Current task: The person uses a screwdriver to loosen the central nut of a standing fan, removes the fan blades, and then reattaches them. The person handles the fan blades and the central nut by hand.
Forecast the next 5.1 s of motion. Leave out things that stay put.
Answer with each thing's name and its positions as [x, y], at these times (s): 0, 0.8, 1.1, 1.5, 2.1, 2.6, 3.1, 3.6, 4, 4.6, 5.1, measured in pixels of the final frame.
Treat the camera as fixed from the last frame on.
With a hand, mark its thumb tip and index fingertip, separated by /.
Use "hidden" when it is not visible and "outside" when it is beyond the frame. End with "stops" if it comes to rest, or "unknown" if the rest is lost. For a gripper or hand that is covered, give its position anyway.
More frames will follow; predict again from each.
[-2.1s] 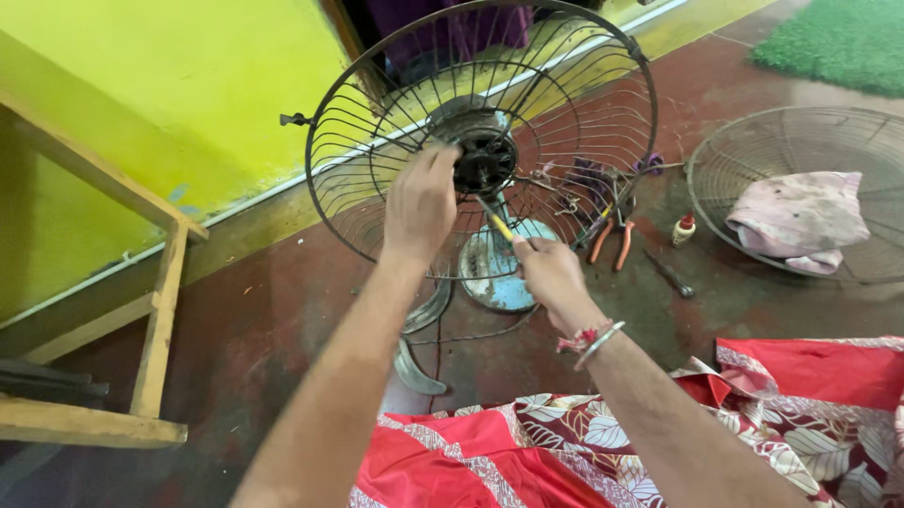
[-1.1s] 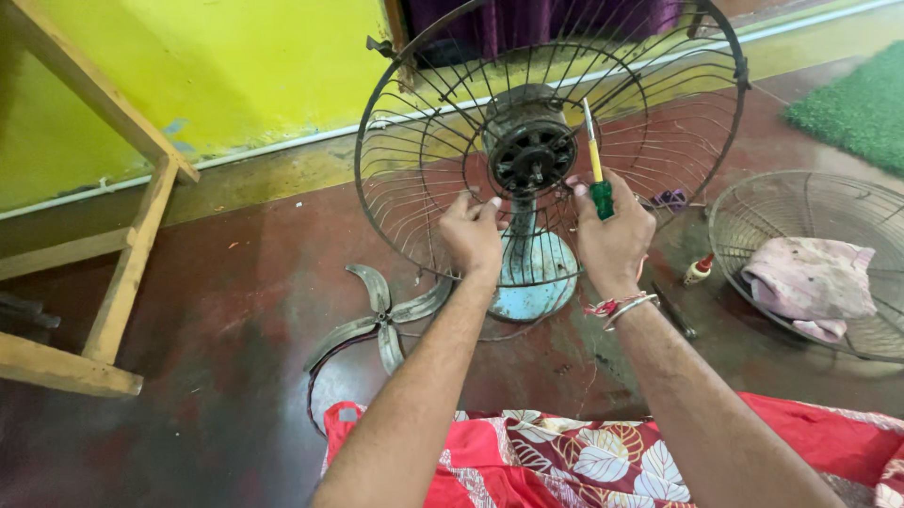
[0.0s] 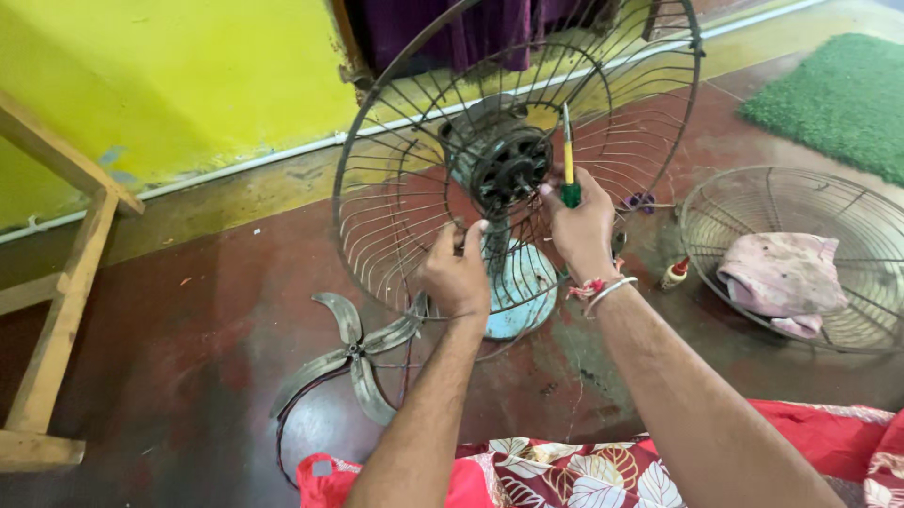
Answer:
screwdriver with green handle and yellow shaft: [569, 167] [586, 169] [584, 169] [581, 172] [572, 236] [559, 256] [554, 254] [541, 247] [528, 256] [532, 263] [534, 252]
standing fan with wire guard and blue base: [506, 161] [522, 158] [523, 159] [523, 165] [525, 167] [522, 170] [524, 171] [525, 169] [527, 175] [528, 172] [534, 165]
left hand: [480, 224]/[463, 229] [504, 214]/[513, 179] [486, 182]/[517, 135] [485, 189]/[520, 128] [490, 205]/[528, 130] [488, 192]/[526, 127] [490, 174]/[526, 129] [493, 174]/[526, 129] [496, 174]/[529, 131] [499, 176]/[529, 132] [503, 185]/[522, 147]
right hand: [543, 192]/[552, 173] [551, 185]/[561, 174] [551, 186]/[562, 175] [550, 188]/[561, 178] [559, 257]/[584, 243] [557, 274]/[574, 260] [554, 272]/[566, 254] [551, 267]/[553, 250] [526, 266]/[541, 265] [542, 260]/[524, 272] [540, 261]/[546, 261]

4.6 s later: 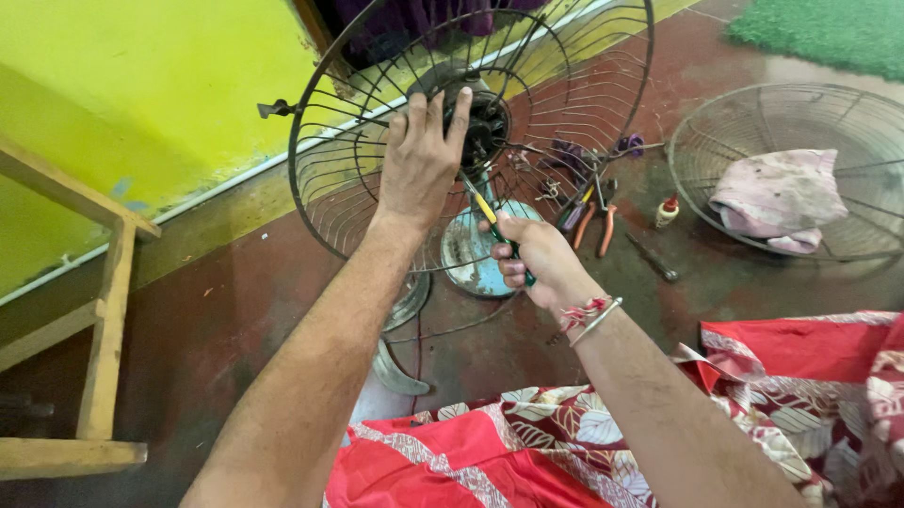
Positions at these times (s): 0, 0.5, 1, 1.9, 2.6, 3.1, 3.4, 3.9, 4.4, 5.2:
screwdriver with green handle and yellow shaft: [492, 220] [492, 209] [492, 215] [494, 210] [490, 215] [488, 214] [486, 210] [527, 176] [527, 167] [527, 147]
left hand: [442, 137]/[460, 84] [442, 145]/[451, 102] [459, 136]/[449, 115] outside [475, 150]/[443, 97] [459, 143]/[438, 88] [441, 126]/[447, 90] [452, 116]/[451, 89] [451, 121]/[456, 84] [458, 112]/[454, 88]
right hand: [501, 216]/[484, 231] [498, 217]/[506, 216] [496, 228]/[506, 221] [499, 223]/[507, 213] [490, 223]/[503, 211] [490, 225]/[497, 213] [489, 224]/[498, 212] [528, 195]/[539, 178] [530, 188]/[541, 170] [537, 166]/[542, 146]

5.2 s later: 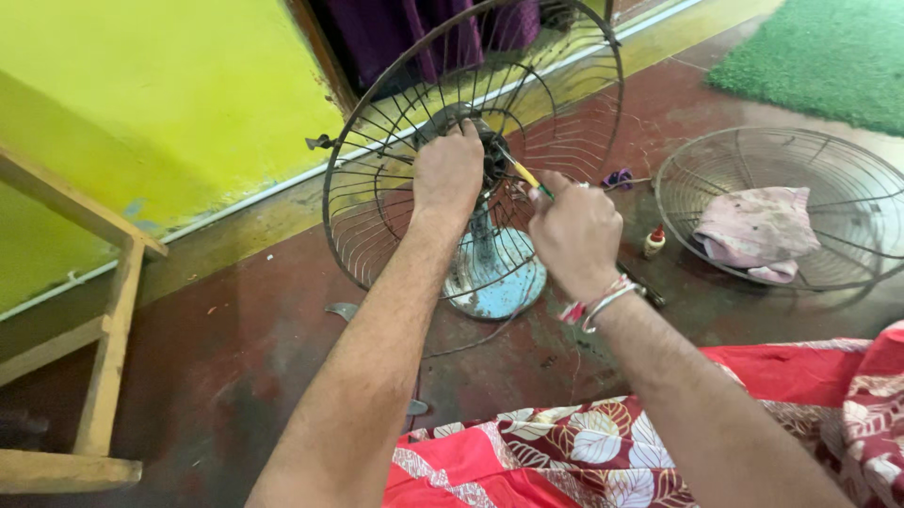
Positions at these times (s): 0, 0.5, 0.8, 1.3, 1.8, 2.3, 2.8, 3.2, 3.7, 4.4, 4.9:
screwdriver with green handle and yellow shaft: [530, 178] [539, 169] [541, 171] [543, 170] [545, 173] [544, 198] [538, 215] [527, 217] [527, 220] [519, 221] [507, 220]
left hand: [465, 144]/[462, 122] [466, 139]/[463, 131] [468, 138]/[467, 141] [483, 152]/[477, 132] [457, 178]/[479, 135] [465, 168]/[479, 121] [467, 161]/[511, 106] [466, 154]/[508, 108] [465, 171]/[506, 118] [468, 161]/[511, 126] [463, 160]/[507, 127]
right hand: [539, 195]/[543, 177] [545, 179]/[552, 168] [547, 183]/[555, 171] [551, 182]/[555, 169] [549, 185]/[554, 170] [549, 212]/[554, 196] [544, 227]/[549, 211] [536, 232]/[538, 217] [535, 231]/[538, 217] [527, 233]/[533, 227] [518, 231]/[520, 228]

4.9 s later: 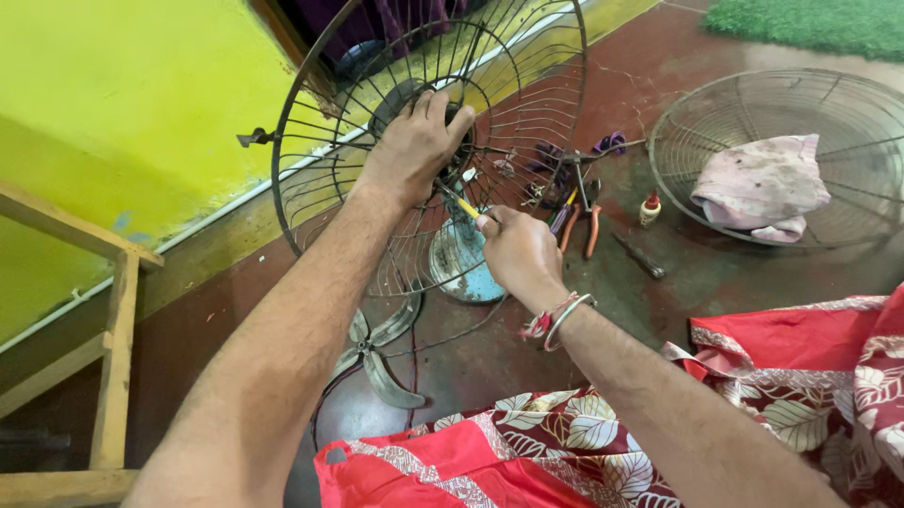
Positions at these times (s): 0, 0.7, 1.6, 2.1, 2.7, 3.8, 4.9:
left hand: [420, 151]/[461, 111] [417, 163]/[473, 92] [421, 160]/[467, 86] [418, 164]/[466, 89] [417, 158]/[468, 90] [423, 151]/[475, 89] [424, 153]/[479, 92]
right hand: [483, 222]/[488, 218] [483, 225]/[489, 222] [484, 225]/[486, 210] [489, 225]/[488, 210] [485, 226]/[487, 209] [479, 221]/[488, 224] [480, 225]/[484, 237]

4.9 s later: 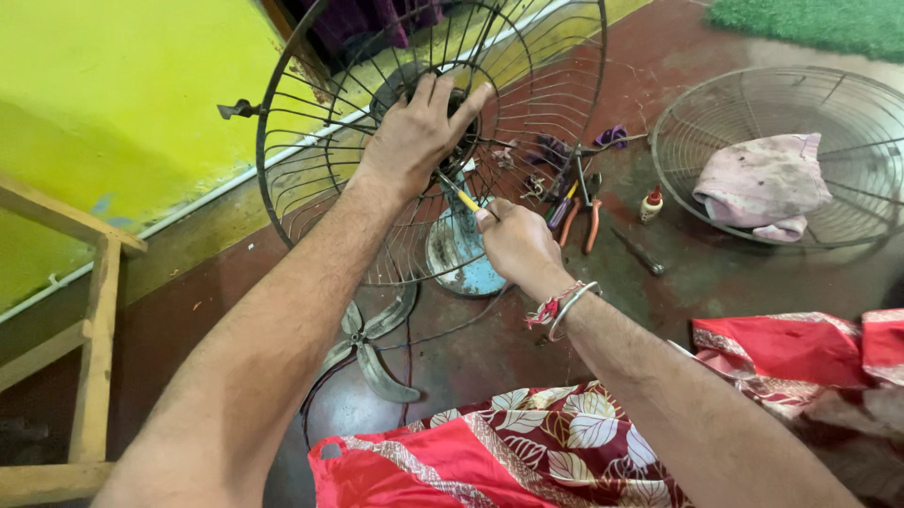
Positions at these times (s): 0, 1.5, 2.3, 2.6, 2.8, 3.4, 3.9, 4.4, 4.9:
screwdriver with green handle and yellow shaft: [472, 205] [497, 146] [493, 127] [490, 130] [491, 131] [487, 126] [487, 126] [492, 140] [480, 125]
left hand: [427, 142]/[485, 79] [407, 141]/[450, 63] [410, 143]/[461, 68] [409, 142]/[457, 63] [411, 154]/[450, 69] [424, 157]/[455, 75] [422, 157]/[461, 77] [413, 158]/[467, 88] [429, 156]/[459, 81]
right hand: [483, 216]/[486, 229] [503, 157]/[510, 145] [501, 139]/[513, 139] [504, 136]/[508, 142] [496, 145]/[512, 140] [513, 153]/[497, 116] [500, 141]/[494, 130] [501, 140]/[487, 162] [503, 146]/[513, 140]

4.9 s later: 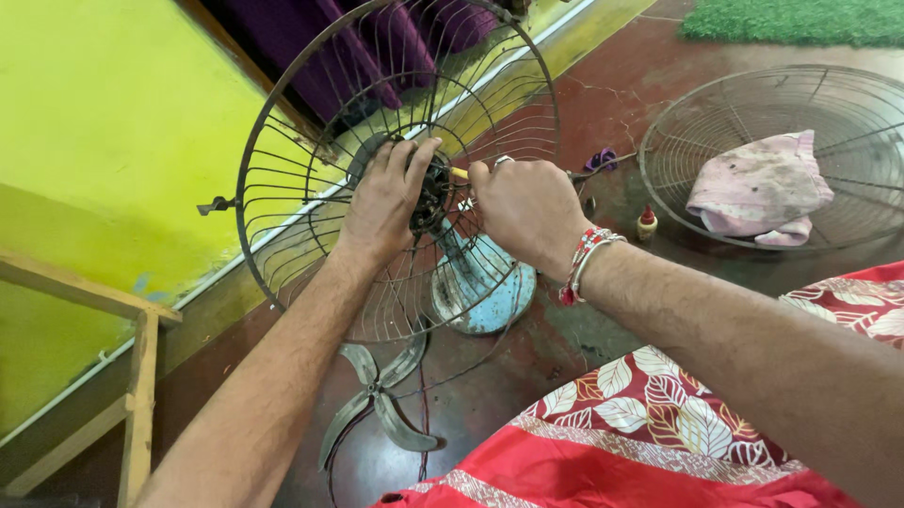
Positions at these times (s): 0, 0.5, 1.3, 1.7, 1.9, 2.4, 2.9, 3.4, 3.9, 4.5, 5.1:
screwdriver with green handle and yellow shaft: [462, 174] [470, 174] [473, 184] [518, 213] [547, 236] [594, 303] [574, 324] [581, 330] stops
standing fan with wire guard and blue base: [417, 185] [415, 184] [413, 181] [414, 174] [455, 280] stops
red leaf-patterned bedsheet: [657, 440] [657, 440] [657, 440] [657, 440] [657, 440] [657, 440] [607, 473] [593, 490] [592, 495] [618, 495] outside
left hand: [418, 208]/[434, 137] [415, 208]/[443, 140] [395, 204]/[441, 140] [408, 220]/[424, 175] [449, 274]/[443, 239] [519, 364]/[510, 350] [540, 380]/[532, 371] [542, 385]/[534, 375] [539, 383]/[530, 371] [577, 406]/[566, 389] [647, 482]/[651, 464]
right hand: [486, 192]/[495, 184] [478, 172]/[478, 191] [482, 182]/[473, 201] [534, 223]/[522, 232] [555, 249]/[546, 253] [588, 317]/[603, 305] [580, 336]/[585, 320] [548, 384]/[545, 371] [562, 367]/[570, 363] [575, 375]/[587, 375] [668, 391]/[688, 379]

